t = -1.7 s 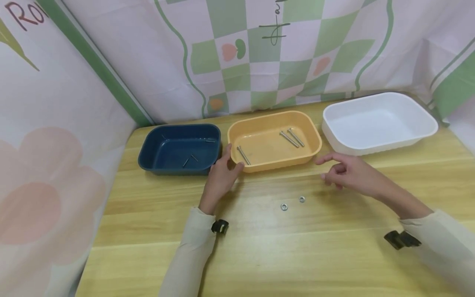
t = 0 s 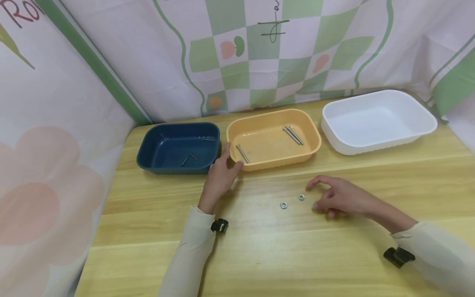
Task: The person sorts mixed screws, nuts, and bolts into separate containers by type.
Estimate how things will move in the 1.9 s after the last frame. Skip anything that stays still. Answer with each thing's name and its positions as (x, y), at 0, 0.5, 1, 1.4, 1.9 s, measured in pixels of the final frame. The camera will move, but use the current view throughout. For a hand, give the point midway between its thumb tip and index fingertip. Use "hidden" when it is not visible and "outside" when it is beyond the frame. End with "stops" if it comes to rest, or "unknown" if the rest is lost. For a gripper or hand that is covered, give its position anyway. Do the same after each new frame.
right hand: (320, 198) (314, 200) stops

